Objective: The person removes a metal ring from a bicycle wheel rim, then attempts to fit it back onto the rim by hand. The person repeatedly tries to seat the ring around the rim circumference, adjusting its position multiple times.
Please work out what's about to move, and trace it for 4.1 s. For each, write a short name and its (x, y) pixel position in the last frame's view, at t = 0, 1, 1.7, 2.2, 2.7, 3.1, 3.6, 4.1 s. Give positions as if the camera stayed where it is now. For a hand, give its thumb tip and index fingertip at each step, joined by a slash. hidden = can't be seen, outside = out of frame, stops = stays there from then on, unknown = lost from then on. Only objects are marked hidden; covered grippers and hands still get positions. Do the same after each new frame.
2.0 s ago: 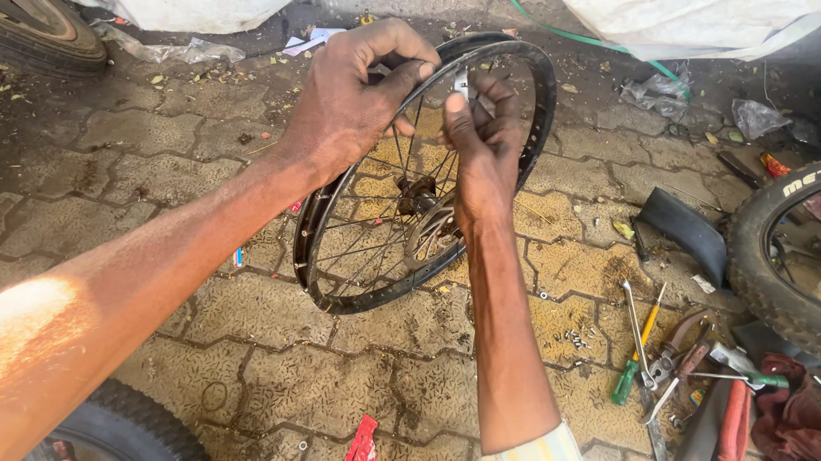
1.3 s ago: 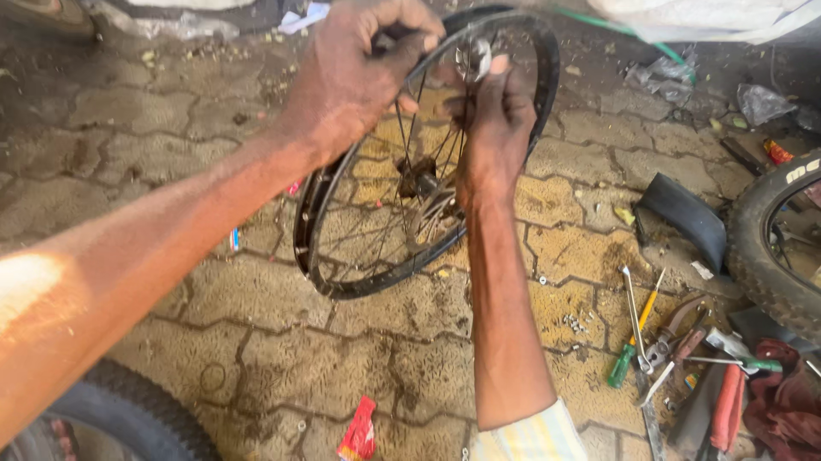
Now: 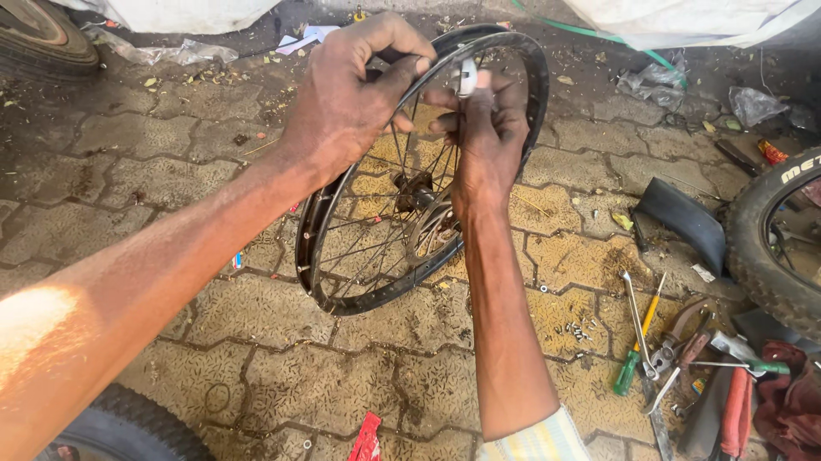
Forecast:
silver ring-shaped spoke wrench: (466, 78) (460, 75) (464, 77) (469, 77) (464, 91) (472, 91) (514, 132) (458, 139)
left hand: (418, 61)/(431, 63) (419, 59)/(431, 63) (425, 63)/(433, 63) (421, 59)/(432, 60) (415, 71)/(423, 67) (416, 70)/(426, 68) (418, 73)/(431, 71) (427, 75)/(430, 63)
right hand: (485, 80)/(471, 79) (458, 105)/(472, 72) (478, 81)/(462, 81) (482, 80)/(474, 77) (486, 84)/(474, 88) (465, 105)/(468, 105) (492, 100)/(490, 105) (425, 109)/(436, 99)

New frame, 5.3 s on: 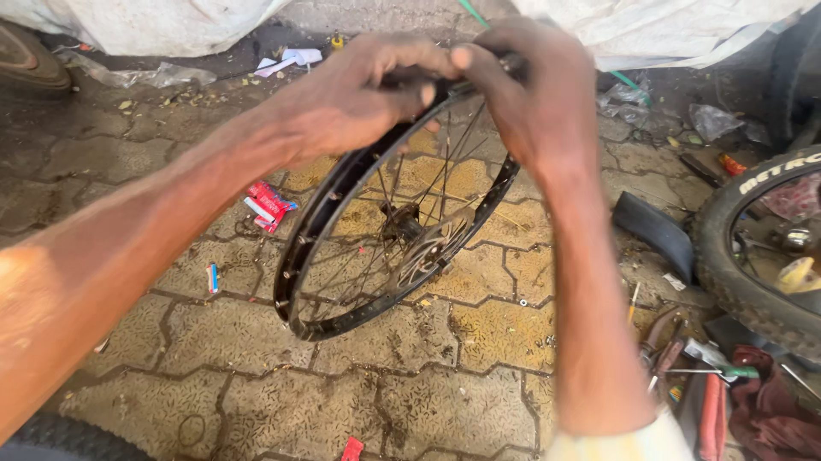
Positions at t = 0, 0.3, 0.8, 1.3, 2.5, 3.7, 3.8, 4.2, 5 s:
black spoked bicycle wheel: (405, 213) (403, 210) (402, 206) (414, 197) (417, 196) (421, 199) (422, 199) (425, 200) (417, 198)
left hand: (429, 98)/(455, 88) (418, 111)/(436, 96) (405, 99)/(420, 98) (411, 104)/(443, 99) (398, 89)/(434, 82) (411, 109)/(453, 92) (416, 107)/(442, 95) (406, 109)/(444, 93) (408, 106)/(439, 94)
right hand: (463, 53)/(473, 53) (451, 86)/(480, 87) (445, 69)/(444, 87) (504, 102)/(488, 88) (502, 101)/(478, 94) (512, 103)/(497, 89) (511, 101)/(491, 90) (508, 103)/(491, 91) (504, 103)/(489, 91)

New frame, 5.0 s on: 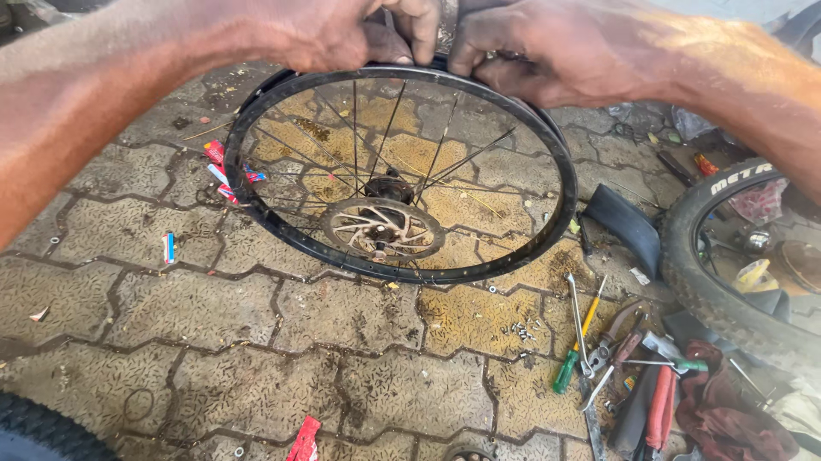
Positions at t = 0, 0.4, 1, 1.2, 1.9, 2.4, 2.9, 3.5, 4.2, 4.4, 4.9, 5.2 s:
black spoked bicycle wheel: (395, 179) (399, 179) (400, 180) (398, 177) (397, 178) (401, 180) (402, 181) (406, 180) (412, 181) (399, 175) (381, 178) (371, 181)
left hand: (391, 80)/(424, 69) (390, 72)/(423, 64) (392, 71)/(428, 68) (391, 66)/(428, 63) (410, 72)/(431, 71) (434, 66)/(419, 62) outside/(412, 28) (414, 50)/(407, 61) (348, 56)/(341, 79) (364, 50)/(353, 74) (400, 78)/(437, 56) (383, 76)/(401, 79)
right hand: (491, 84)/(477, 71) (497, 82)/(477, 70) (492, 84)/(480, 74) (485, 79)/(468, 65) (482, 80)/(457, 63) (531, 76)/(475, 79) (452, 39)/(453, 35) (494, 22)/(504, 54) (544, 344)/(547, 350) (535, 319)/(532, 327) (510, 72)/(490, 55) (480, 62)/(463, 48)

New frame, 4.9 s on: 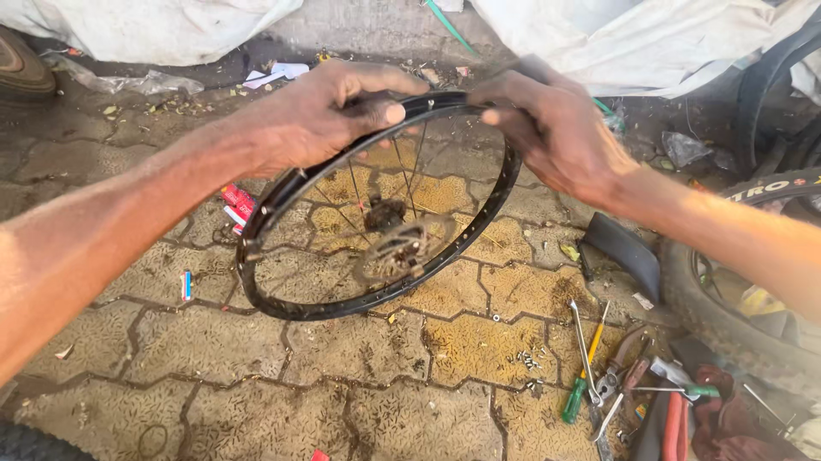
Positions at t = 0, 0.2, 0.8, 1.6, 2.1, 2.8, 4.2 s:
left hand: (400, 123)/(432, 103) (386, 122)/(401, 123) (380, 123)/(382, 121) (347, 146)/(361, 134) (361, 145)/(361, 145) (351, 148)/(365, 125) (410, 108)/(419, 109)
right hand: (495, 115)/(478, 101) (469, 107)/(454, 96) (440, 93)/(457, 86) (460, 107)/(451, 99) (480, 90)/(488, 104) (486, 99)/(481, 106) (463, 97)/(464, 91)

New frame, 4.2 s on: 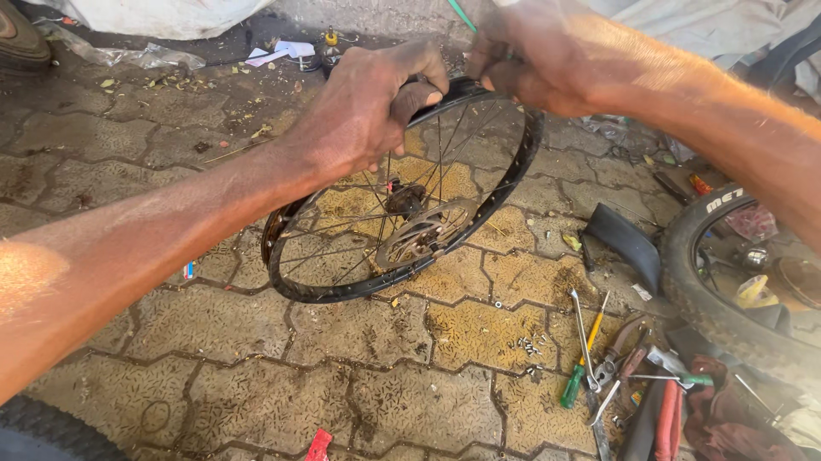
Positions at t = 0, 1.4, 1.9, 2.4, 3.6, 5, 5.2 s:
left hand: (432, 87)/(440, 88) (427, 80)/(431, 81) (440, 83)/(438, 82) (415, 81)/(425, 82) (417, 79)/(427, 84) (422, 91)/(427, 96) (425, 82)/(427, 85)
right hand: (485, 78)/(486, 71) (485, 75)/(460, 63) (495, 75)/(494, 78) (465, 74)/(481, 65) (464, 71)/(483, 66) unknown

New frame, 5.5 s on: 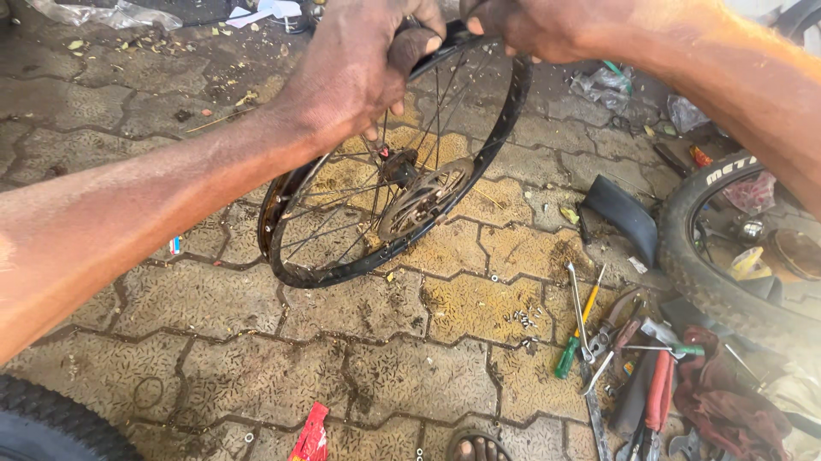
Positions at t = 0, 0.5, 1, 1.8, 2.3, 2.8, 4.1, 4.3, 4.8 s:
black spoked bicycle wheel: (399, 161) (399, 161) (399, 161) (414, 151) (416, 162) (395, 161) (405, 176) (396, 174) (372, 193)
silver ring-shaped spoke wrench: hidden hidden hidden hidden (548, 238) (481, 192) (460, 194) (466, 196) (457, 201)
left hand: (422, 40)/(436, 35) (426, 32)/(430, 36) (407, 45)/(430, 35) (423, 82)/(434, 60) (445, 75)/(453, 65) (464, 41)/(452, 60) (433, 97)/(435, 112) (410, 59)/(412, 81) (395, 83)/(400, 96)
right hand: (503, 38)/(492, 26) (501, 30)/(500, 22) (486, 16)/(488, 17) (530, 315)/(532, 317) (543, 235)/(552, 202) (499, 198)/(485, 183) (442, 212)/(470, 174) (441, 220)/(473, 181) (429, 218)/(464, 183)

